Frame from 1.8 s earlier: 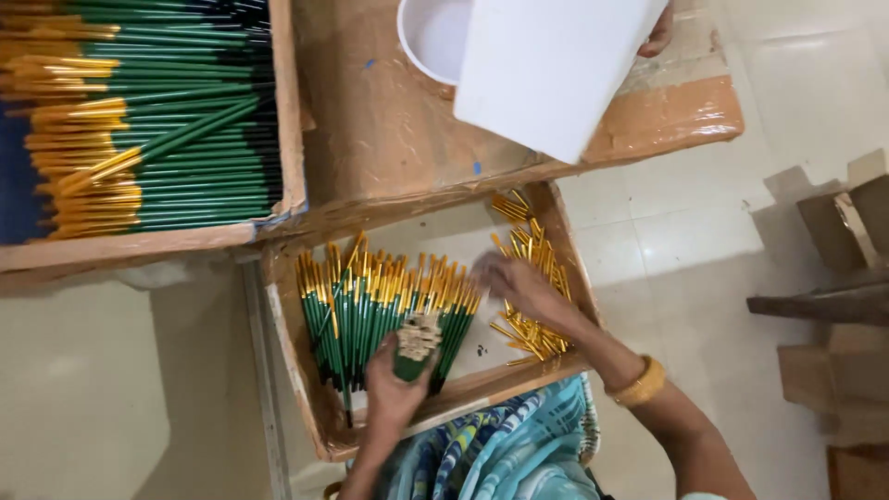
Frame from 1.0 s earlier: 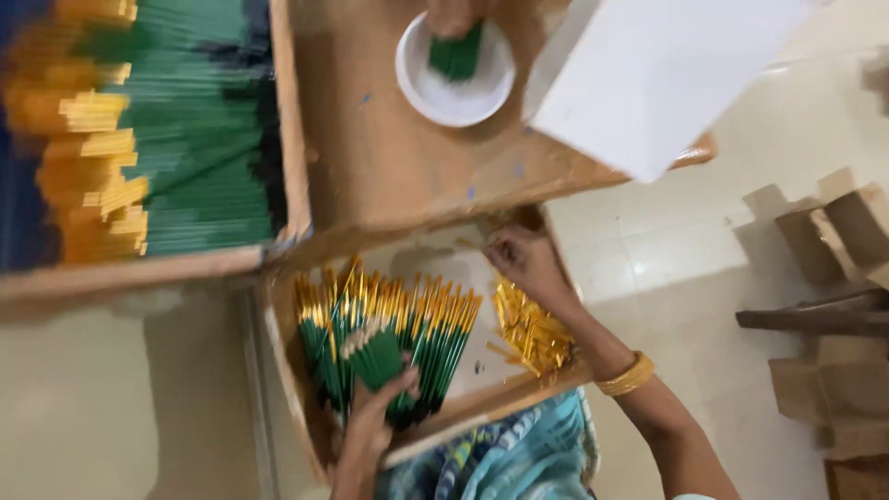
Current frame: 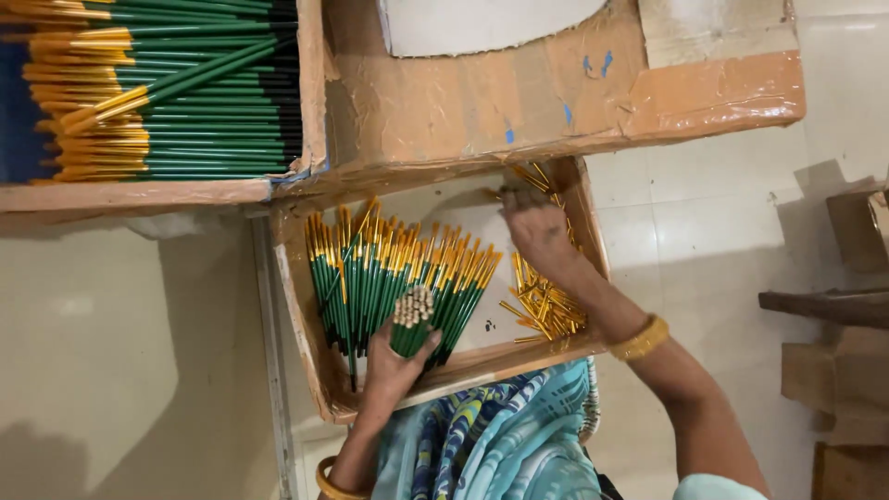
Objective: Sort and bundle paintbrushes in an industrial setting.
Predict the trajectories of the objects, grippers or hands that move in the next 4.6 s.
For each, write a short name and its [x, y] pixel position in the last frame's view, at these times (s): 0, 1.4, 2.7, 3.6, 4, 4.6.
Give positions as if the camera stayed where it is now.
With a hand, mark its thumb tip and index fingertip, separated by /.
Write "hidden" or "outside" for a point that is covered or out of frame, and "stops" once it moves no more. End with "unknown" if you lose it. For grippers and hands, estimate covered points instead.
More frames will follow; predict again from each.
bundle of green brush handles: [410, 322] [390, 319] [424, 303] [402, 319] [407, 311] [435, 320]
left hand: [436, 332]/[419, 313] [422, 335]/[412, 329] [455, 319]/[454, 308] [431, 336]/[423, 327] [442, 326]/[438, 311] [451, 326]/[439, 308]
right hand: [500, 217]/[513, 210] [537, 207]/[538, 206] [512, 239]/[506, 249] [503, 211]/[504, 208] [488, 242]/[485, 242] [484, 255]/[479, 258]

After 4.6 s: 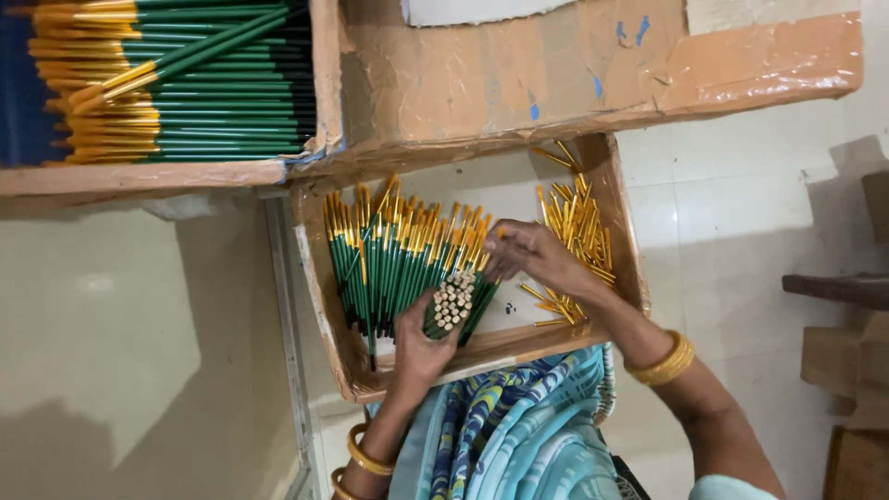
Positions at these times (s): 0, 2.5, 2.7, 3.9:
bundle of green brush handles: [449, 306] [418, 269] [415, 291] [433, 316]
left hand: [465, 312]/[453, 293] [455, 288]/[450, 280] [452, 306]/[445, 293] [467, 326]/[457, 311]

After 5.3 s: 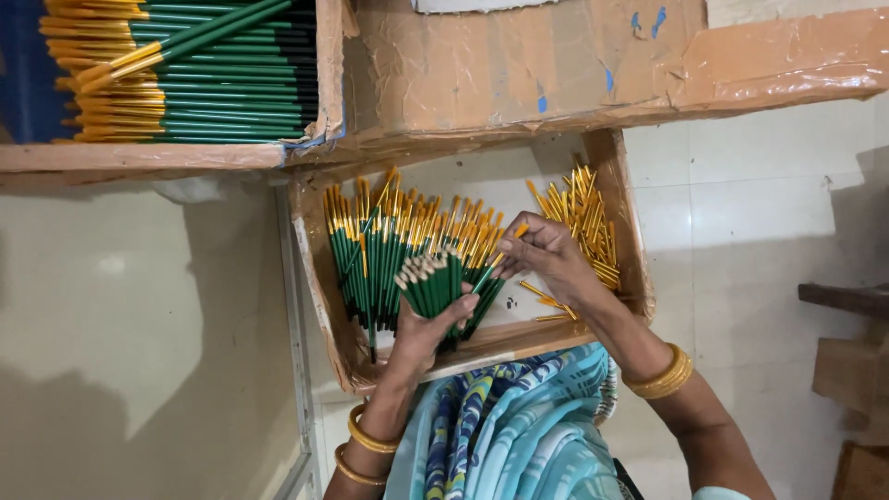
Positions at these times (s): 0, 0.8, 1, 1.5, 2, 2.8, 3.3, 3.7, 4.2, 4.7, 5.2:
bundle of green brush handles: [432, 287] [413, 290] [424, 282] [447, 280] [416, 297] [433, 285] [396, 287] [399, 291] [435, 285] [450, 294] [407, 296]
left hand: [472, 301]/[465, 288] [446, 306]/[440, 296] [461, 298]/[457, 284] [482, 293]/[480, 285] [443, 308]/[436, 302] [472, 299]/[468, 288] [430, 297]/[423, 290] [432, 307]/[429, 298] [468, 297]/[471, 287] [475, 299]/[467, 288] [436, 306]/[433, 299]
right hand: [508, 244]/[507, 247] [553, 185]/[556, 176] [549, 182]/[562, 178] [529, 233]/[525, 237] [544, 200]/[546, 192] [513, 238]/[510, 241] [533, 284]/[538, 268] [544, 217]/[545, 207] [532, 228]/[524, 230] [506, 246]/[504, 247] [564, 202]/[559, 189]

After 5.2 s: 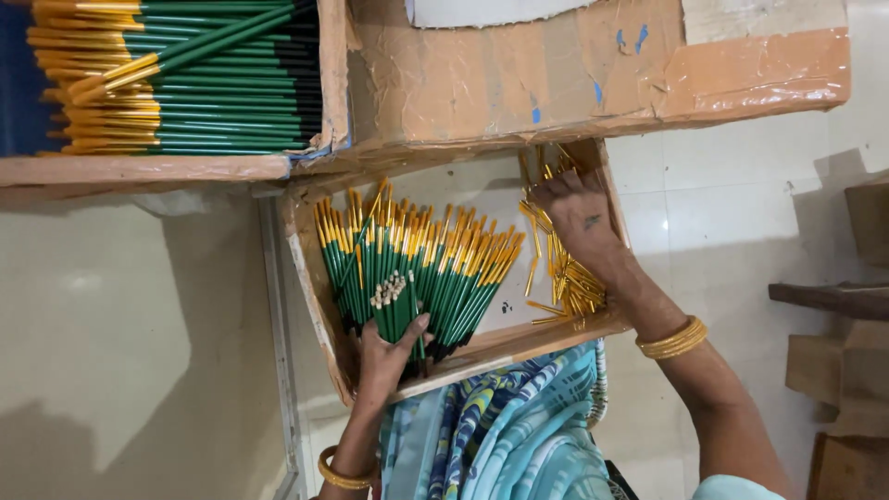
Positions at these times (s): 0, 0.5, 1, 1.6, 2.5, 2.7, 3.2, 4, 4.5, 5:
bundle of green brush handles: [394, 308] [392, 306] [407, 295] [431, 301] [417, 294] [418, 293] [391, 306] [423, 292] [430, 308] [402, 297]
green paintbrush with gold tip: hidden hidden [494, 244] [485, 274] hidden hidden hidden hidden hidden hidden
left hand: [424, 317]/[421, 310] [421, 317]/[417, 310] [444, 308]/[445, 295] [462, 314]/[458, 303] [452, 307]/[453, 296] [459, 307]/[458, 298] [419, 317]/[414, 310] [456, 305]/[458, 291] [451, 313]/[438, 300] [435, 303]/[436, 288]
right hand: [546, 210]/[541, 198] [542, 201]/[537, 192] [516, 222]/[512, 220] [502, 249]/[503, 256] [501, 237]/[496, 241] [490, 255]/[488, 257] [513, 208]/[520, 210] [507, 234]/[505, 242] [486, 229]/[486, 235] [488, 215]/[490, 214]

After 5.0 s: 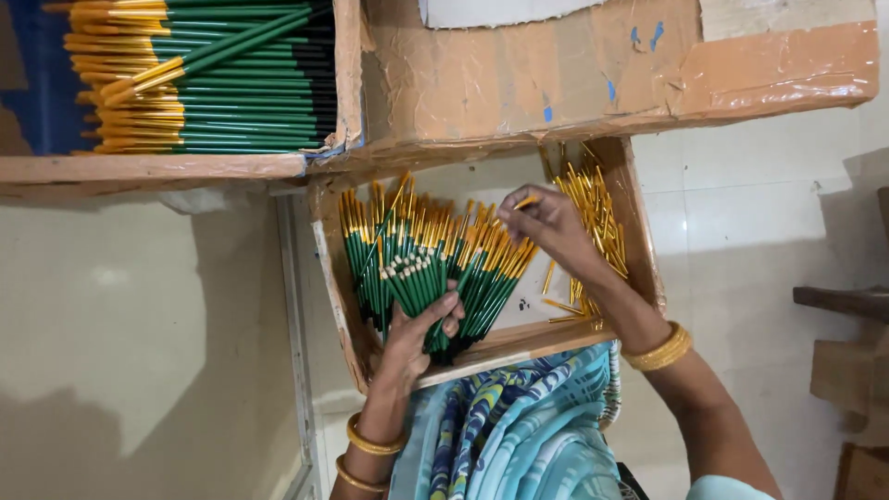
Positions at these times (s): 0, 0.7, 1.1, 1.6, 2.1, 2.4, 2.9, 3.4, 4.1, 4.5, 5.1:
bundle of green brush handles: [420, 292] [448, 303] [418, 300] [432, 287] [426, 301] [406, 290] [424, 282] [451, 307] [406, 293] [434, 288] [435, 299]
green paintbrush with gold tip: [517, 207] [490, 263] hidden hidden hidden hidden hidden hidden hidden hidden hidden
green paintbrush with gold tip: hidden hidden hidden hidden hidden hidden hidden hidden [554, 165] [494, 263] hidden
left hand: [452, 298]/[453, 284] [464, 301]/[458, 293] [447, 310]/[434, 288] [466, 298]/[470, 284] [455, 304]/[449, 293] [434, 299]/[433, 286] [459, 292]/[463, 278] [465, 308]/[462, 294] [440, 305]/[436, 287] [464, 299]/[470, 285] [459, 303]/[452, 289]
right hand: [507, 213]/[509, 212] [501, 230]/[502, 234] [540, 188]/[544, 192] [511, 233]/[507, 236] [532, 195]/[537, 198] [564, 163]/[567, 143] [516, 218]/[512, 223] [504, 238]/[503, 243] [543, 175]/[547, 166] [512, 234]/[508, 239] [518, 234]/[512, 234]

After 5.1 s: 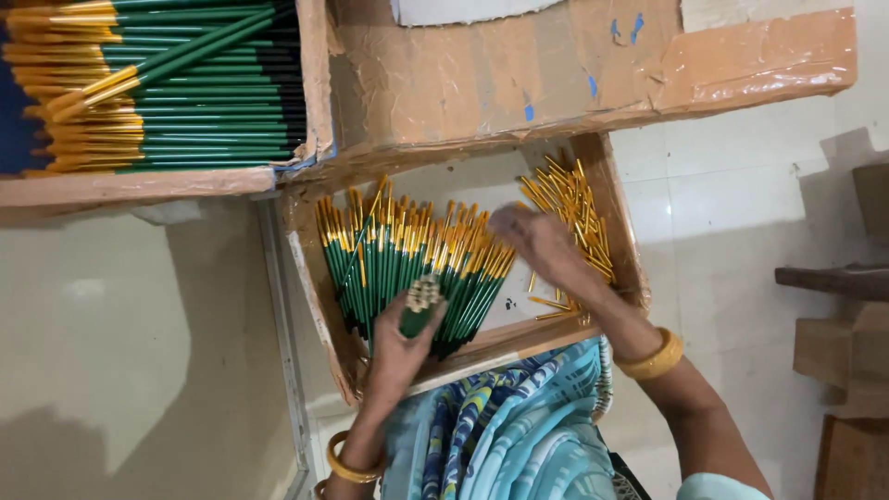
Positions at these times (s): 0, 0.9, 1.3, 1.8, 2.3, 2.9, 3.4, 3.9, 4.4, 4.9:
bundle of green brush handles: [418, 307] [389, 302] [417, 293] [442, 308] [395, 306] [414, 289] [443, 313] [393, 302] [409, 303] [399, 317]
green paintbrush with gold tip: hidden [522, 176] [478, 261] [473, 264] hidden hidden hidden hidden hidden hidden
green paintbrush with gold tip: hidden hidden hidden hidden hidden hidden hidden [503, 214] [473, 277] hidden
left hand: [442, 310]/[436, 295] [419, 310]/[418, 295] [446, 305]/[451, 290] [450, 308]/[447, 294] [419, 314]/[420, 306] [447, 299]/[453, 285] [445, 317]/[443, 308] [428, 313]/[429, 297] [450, 308]/[454, 295] [419, 321]/[411, 308]
right hand: [500, 236]/[494, 236] [514, 187]/[514, 186] [497, 237]/[493, 239] [481, 245]/[481, 250] [522, 183]/[522, 177] [501, 229]/[497, 234] [490, 248]/[489, 251] [490, 220]/[491, 217] [488, 243]/[485, 251] [535, 222]/[533, 210]

